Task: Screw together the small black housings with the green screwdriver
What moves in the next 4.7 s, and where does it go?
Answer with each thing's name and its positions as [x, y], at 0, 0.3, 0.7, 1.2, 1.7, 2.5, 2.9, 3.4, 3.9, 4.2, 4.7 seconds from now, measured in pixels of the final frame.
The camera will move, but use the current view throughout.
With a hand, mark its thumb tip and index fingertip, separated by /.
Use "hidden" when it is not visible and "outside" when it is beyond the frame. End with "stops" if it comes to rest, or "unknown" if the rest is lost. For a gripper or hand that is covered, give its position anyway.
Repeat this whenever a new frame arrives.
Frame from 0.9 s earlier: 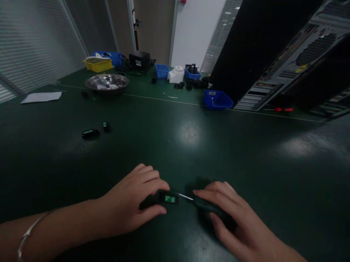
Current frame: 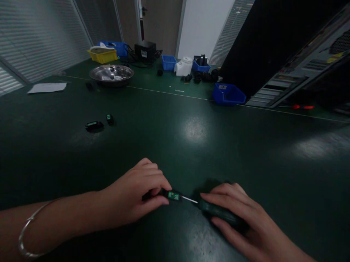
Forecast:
green screwdriver: [213, 210] [213, 209] [215, 209] [213, 210] [213, 212] [217, 215] [215, 220] [209, 220] [207, 219] stops
small black housing: [172, 196] [172, 196] [172, 196] [172, 198] [172, 205] [164, 212] [165, 208] [167, 208] [166, 207] [165, 205] [163, 201]
small green circuit board: [173, 196] [173, 196] [174, 196] [173, 198] [173, 206] [165, 211] [164, 207] [167, 206] [166, 206] [165, 204] [165, 202]
left hand: [165, 199]/[168, 198] [164, 198]/[168, 198] [164, 199]/[166, 198] [169, 214]/[163, 203] [170, 233]/[165, 209] [167, 231]/[177, 208] [170, 226]/[171, 207] [174, 226]/[172, 208] [173, 226]/[172, 207] [174, 223]/[170, 208] [178, 220]/[173, 206]
right hand: [216, 217]/[200, 194] [217, 217]/[201, 194] [219, 218]/[204, 197] [218, 220]/[201, 197] [219, 220]/[201, 199] [221, 222]/[207, 203] [219, 227]/[203, 208] [211, 229]/[197, 210] [211, 228]/[198, 210] [209, 229]/[196, 210] [206, 240]/[191, 209]

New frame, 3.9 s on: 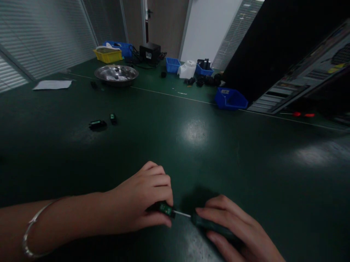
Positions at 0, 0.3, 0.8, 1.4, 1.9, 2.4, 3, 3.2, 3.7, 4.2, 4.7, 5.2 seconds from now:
green screwdriver: [207, 224] [207, 223] [206, 226] [214, 213] [205, 229] [206, 226] [215, 201] [216, 200] [221, 210] stops
small black housing: [166, 210] [165, 208] [164, 205] [167, 211] [169, 211] [169, 215] [169, 215] [169, 215] [169, 215] [169, 215] [172, 227] [172, 225]
small green circuit board: [166, 209] [165, 207] [166, 206] [162, 215] [162, 216] [157, 207] [152, 198] [155, 205] [167, 232] [184, 250] [205, 230] [195, 229]
left hand: [173, 229]/[171, 210] [174, 227]/[170, 211] [178, 224]/[173, 210] outside/[184, 202] [162, 225]/[170, 210] [167, 244]/[186, 193] [153, 210]/[157, 206] [159, 197]/[159, 200] [176, 223]/[170, 221] [174, 248]/[176, 235] [164, 227]/[185, 232] [172, 247]/[187, 226]
right hand: [210, 233]/[197, 215] [208, 234]/[196, 215] [205, 245]/[191, 214] [216, 227]/[203, 201] [209, 236]/[193, 216] [210, 235]/[195, 213] [220, 209]/[208, 188] [226, 212]/[213, 194] outside/[186, 237] [190, 251]/[186, 256] [204, 224]/[201, 226] [193, 232]/[195, 227]

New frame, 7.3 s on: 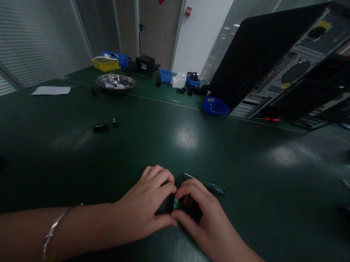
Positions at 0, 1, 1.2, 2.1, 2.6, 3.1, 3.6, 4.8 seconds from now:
green screwdriver: [207, 185] [206, 183] [206, 184] [220, 187] [202, 190] [204, 198] [201, 200] [201, 203]
small black housing: [174, 205] [71, 132] [73, 132] [83, 132] stops
small black housing: [115, 122] [115, 122] [115, 122] [176, 190] [173, 193] [173, 195] [173, 195] [173, 199]
small green circuit board: [176, 203] [72, 130] [74, 130] [80, 130] stops
small green circuit board: [114, 121] [114, 121] [114, 121] [176, 189] [173, 193] [172, 194] [172, 195] [173, 198]
left hand: [179, 223]/[176, 200] [80, 129]/[75, 125] unknown
right hand: [175, 211]/[175, 203] [219, 189]/[212, 184] [217, 189]/[210, 181] [210, 189]/[207, 183] [198, 204]/[185, 192] [196, 207]/[184, 194] [195, 209]/[184, 196] [195, 212]/[181, 197]

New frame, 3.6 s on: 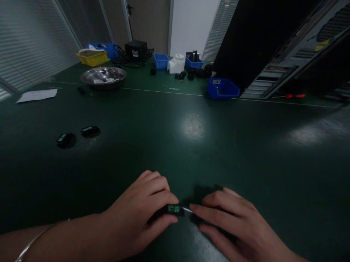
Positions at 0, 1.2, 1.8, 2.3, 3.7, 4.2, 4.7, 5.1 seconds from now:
green screwdriver: [211, 224] [212, 229] [211, 228] [212, 228] [217, 233] [216, 229] [217, 226] [218, 220]
left hand: [172, 214]/[180, 211] [172, 218]/[181, 213] [177, 225]/[182, 213] [175, 218]/[181, 207] [176, 222]/[185, 211] [169, 215]/[181, 204] [158, 202]/[183, 198] [165, 216]/[179, 215]
right hand: [205, 225]/[189, 210] [204, 229]/[185, 212] [204, 231]/[184, 210] [208, 232]/[186, 209] [207, 247]/[193, 228] [206, 238]/[191, 223] [209, 236]/[193, 215] [210, 227]/[194, 209]

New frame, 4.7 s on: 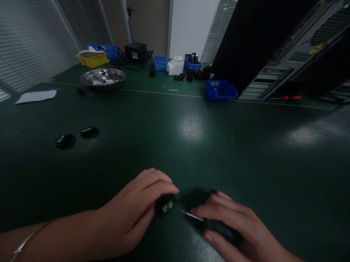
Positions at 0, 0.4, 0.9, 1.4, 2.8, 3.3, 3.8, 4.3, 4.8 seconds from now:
green screwdriver: [215, 226] [216, 220] [215, 225] [214, 226] [211, 222] [211, 219] [212, 224] [218, 201] [220, 200]
small black housing: [168, 206] [175, 216] [175, 211] [175, 214] [175, 208] [176, 207] [173, 210] [176, 208] [176, 208]
small green circuit board: [168, 206] [175, 216] [173, 210] [174, 214] [174, 208] [169, 206] [101, 178] [101, 178] hidden
left hand: [157, 202]/[182, 199] [165, 216]/[178, 215] [168, 213]/[180, 209] [169, 215]/[181, 211] [169, 213]/[178, 208] [171, 214]/[178, 208] [172, 217]/[179, 212] [164, 239]/[175, 194] [96, 175]/[104, 178]
right hand: [207, 236]/[192, 216] [208, 226]/[193, 209] [208, 229]/[190, 213] [205, 228]/[187, 213] [203, 223]/[187, 208] [207, 223]/[191, 209] [206, 223]/[190, 209] [214, 207]/[200, 186] [215, 202]/[201, 183]

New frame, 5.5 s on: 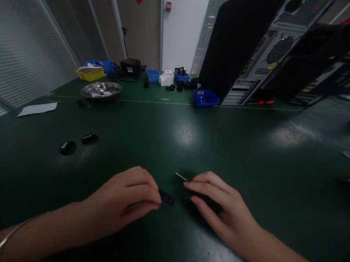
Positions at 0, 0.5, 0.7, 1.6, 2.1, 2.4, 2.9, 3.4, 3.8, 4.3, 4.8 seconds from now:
green screwdriver: [197, 190] [184, 193] stops
small black housing: [167, 198] [167, 198] [167, 199] [168, 202] [169, 207] [169, 208] [170, 206] [171, 204] [169, 203] stops
small green circuit board: hidden [173, 226] [172, 223] [166, 222] [163, 222] [166, 220] [170, 217] [172, 201] [167, 203] [164, 205] [163, 205]
left hand: [150, 199]/[160, 205] [159, 220]/[171, 237] [162, 214]/[173, 221] [163, 214]/[172, 217] [159, 202]/[170, 204] [158, 205]/[169, 208] [165, 214]/[166, 220] [163, 204]/[165, 202] [174, 230]/[171, 197] [170, 218]/[169, 199] [167, 217]/[172, 199]
right hand: [195, 198]/[183, 188] [179, 235]/[176, 229] [181, 229]/[174, 227] [189, 208]/[176, 208] [165, 236]/[169, 230] [175, 220]/[169, 227] [176, 223]/[168, 215] [179, 209]/[173, 199] [174, 205]/[168, 198] [171, 203]/[164, 198] [171, 207]/[164, 200]

